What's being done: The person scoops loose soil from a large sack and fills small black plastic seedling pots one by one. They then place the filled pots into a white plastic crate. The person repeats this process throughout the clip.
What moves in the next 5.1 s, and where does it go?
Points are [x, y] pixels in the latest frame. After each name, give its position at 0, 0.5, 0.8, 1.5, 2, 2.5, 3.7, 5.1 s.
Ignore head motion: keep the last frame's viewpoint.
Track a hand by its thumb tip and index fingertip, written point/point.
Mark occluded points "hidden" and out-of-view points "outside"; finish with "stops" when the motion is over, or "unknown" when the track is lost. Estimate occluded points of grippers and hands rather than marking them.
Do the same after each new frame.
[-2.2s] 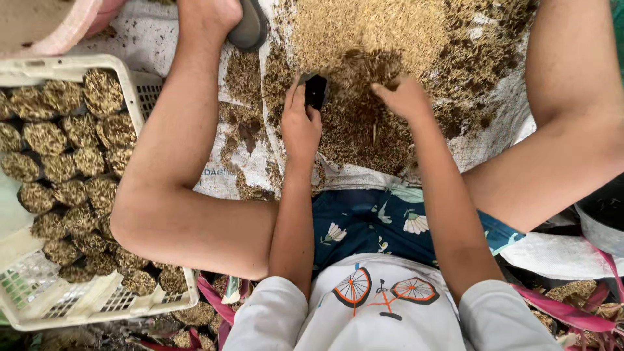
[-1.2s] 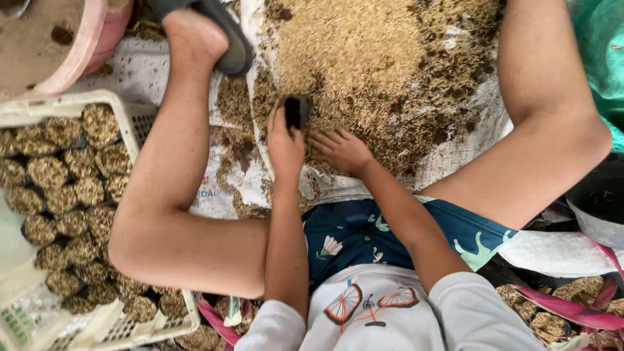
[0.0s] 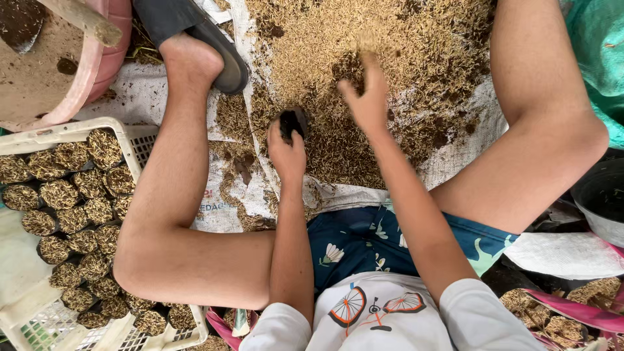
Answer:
small black plastic seedling pot: [293, 123] [277, 123] [273, 118] [277, 118] [281, 117] [278, 122] [278, 139] [292, 135]
left hand: [292, 133]/[277, 118] [280, 131]/[263, 121] [274, 130]/[259, 120] [280, 128]/[264, 119] [282, 125]/[266, 116] [278, 129]/[264, 122] [283, 144]/[267, 134] [272, 129]/[283, 134]
right hand: [336, 91]/[359, 59] [324, 170]/[302, 159] [334, 122]/[310, 119] [333, 141]/[323, 121] [329, 125]/[338, 100] [342, 110]/[331, 97] [321, 134]/[310, 116] [336, 120]/[338, 101]

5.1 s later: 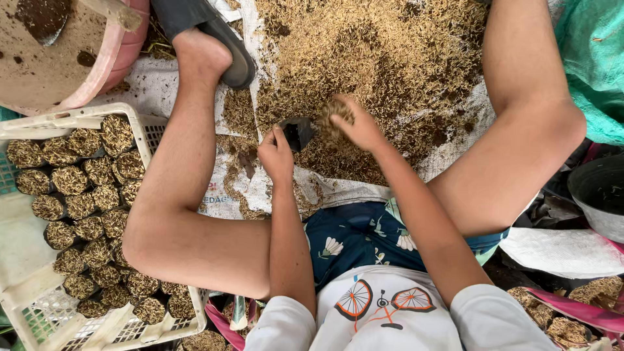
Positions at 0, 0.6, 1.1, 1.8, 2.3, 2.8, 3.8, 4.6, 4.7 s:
small black plastic seedling pot: [295, 134] [280, 136] [289, 128] [285, 124] [290, 119] [291, 116] [275, 114] [264, 106] [260, 110]
white woven sack: [375, 122] [375, 122] [375, 122] [375, 122] [375, 122] [375, 122] [367, 120] [360, 93] [359, 88]
left hand: [277, 127]/[287, 132] [269, 133]/[267, 128] [273, 133]/[271, 127] [271, 128]/[272, 120] [275, 124]/[276, 116] [278, 117]/[278, 109] [262, 123]/[266, 115] [247, 122]/[246, 111] [246, 121]/[246, 114]
right hand: [338, 121]/[341, 103] [332, 144]/[312, 133] [333, 140]/[381, 121] [361, 77]/[387, 45] [346, 114]/[366, 81] [406, 122]/[428, 121] [369, 157]/[371, 148] [427, 91]/[431, 86] [433, 84]/[438, 79]

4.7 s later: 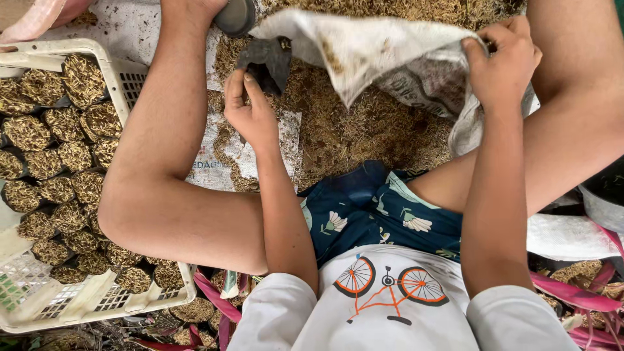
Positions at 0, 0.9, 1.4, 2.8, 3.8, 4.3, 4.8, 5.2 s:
small black plastic seedling pot: [265, 64] [274, 60] [281, 66] [299, 75] [304, 78] [279, 81] [287, 76] [290, 71]
white woven sack: [385, 47] [385, 93] [395, 84] stops
left hand: [248, 77]/[247, 67] [256, 75]/[257, 65] [266, 76]/[267, 66] [287, 77]/[286, 69] [288, 77]/[286, 68] [268, 83]/[263, 78] [275, 77]/[271, 71] [274, 74]/[271, 67]
right hand: [471, 50]/[477, 44] [354, 158]/[358, 157] [414, 68]/[448, 65] [347, 24]/outside [380, 11]/outside [330, 45]/[339, 26] [355, 108]/[390, 50] [354, 67]/[365, 48]

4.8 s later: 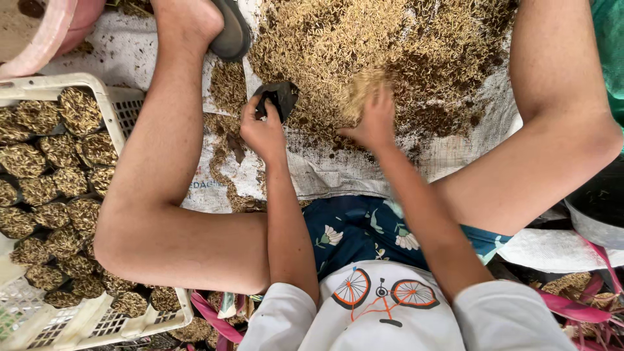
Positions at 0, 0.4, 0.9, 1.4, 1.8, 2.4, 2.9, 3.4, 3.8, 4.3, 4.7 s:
small black plastic seedling pot: [277, 100] [280, 96] [268, 96] [304, 110] [299, 109] [289, 104] [283, 105] [329, 114] [350, 113] [351, 108] [342, 116]
left hand: [266, 101]/[261, 95] [264, 98]/[261, 91] [254, 105]/[250, 96] [295, 110]/[292, 100] [291, 115]/[293, 99] [283, 112]/[281, 95] [271, 109]/[267, 97] [321, 118]/[321, 103] [333, 119]/[336, 89] [350, 124]/[345, 98] [340, 128]/[335, 108]
right hand: [344, 128]/[377, 73] [342, 90]/[353, 71] [344, 96]/[336, 81] [350, 100]/[355, 78] [381, 98]/[401, 102] [409, 59]/[431, 45] [323, 113]/[322, 81] [346, 94]/[351, 73] [356, 96]/[365, 85] [356, 100]/[355, 95] [352, 130]/[349, 110]

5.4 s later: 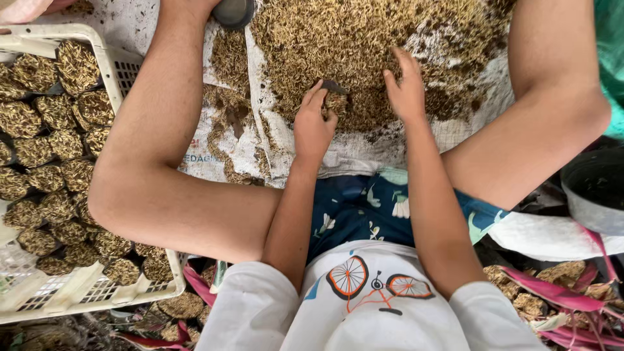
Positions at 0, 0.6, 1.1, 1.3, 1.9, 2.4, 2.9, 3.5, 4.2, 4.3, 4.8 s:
small black plastic seedling pot: [332, 99] [333, 95] [336, 93] [338, 98] [342, 96] [341, 92] [337, 95] [340, 95] [338, 97] [340, 89] [336, 93]
left hand: [329, 115]/[324, 93] [325, 92]/[309, 75] [334, 90]/[325, 82] [334, 89]/[332, 95] [325, 89]/[317, 97] [329, 94]/[321, 109] [337, 105]/[326, 114] [329, 99]/[317, 96] [328, 104]/[323, 110] [331, 105]/[325, 109] [340, 107]/[341, 116]
right hand: [381, 70]/[387, 54] [363, 94]/[369, 79] [354, 96]/[350, 77] [357, 114]/[347, 94] [359, 99]/[354, 86] [354, 83]/[357, 79] [361, 28]/[367, 2] [361, 89]/[357, 80] [346, 122]/[335, 102] [345, 119]/[337, 102] [348, 106]/[347, 107]

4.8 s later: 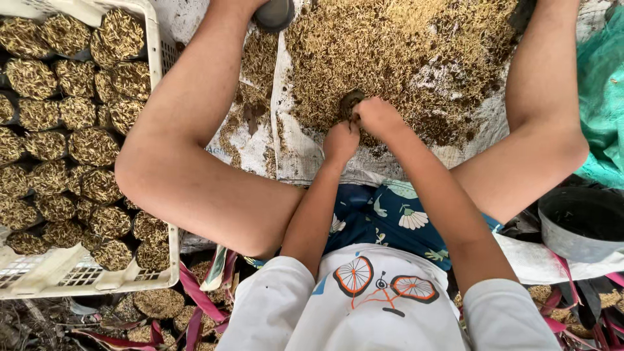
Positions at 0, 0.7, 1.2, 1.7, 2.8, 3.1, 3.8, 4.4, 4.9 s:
small black plastic seedling pot: [353, 106] [360, 108] [360, 109] [357, 108] [359, 101] [360, 104] [346, 116] stops
left hand: [355, 119]/[353, 129] [358, 112]/[344, 118] [355, 98]/[357, 90] [346, 87]/[349, 81] [348, 100]/[352, 94] [353, 100]/[354, 90] [335, 118]/[331, 111] [336, 122]/[330, 127] [340, 129]/[327, 122]
right hand: [363, 119]/[361, 121] [377, 125]/[369, 117] [361, 132]/[360, 111] [369, 126]/[373, 114] [354, 125]/[350, 108] [378, 130]/[365, 112] [357, 123]/[357, 115] [347, 142]/[342, 124] [371, 29]/[382, 7]

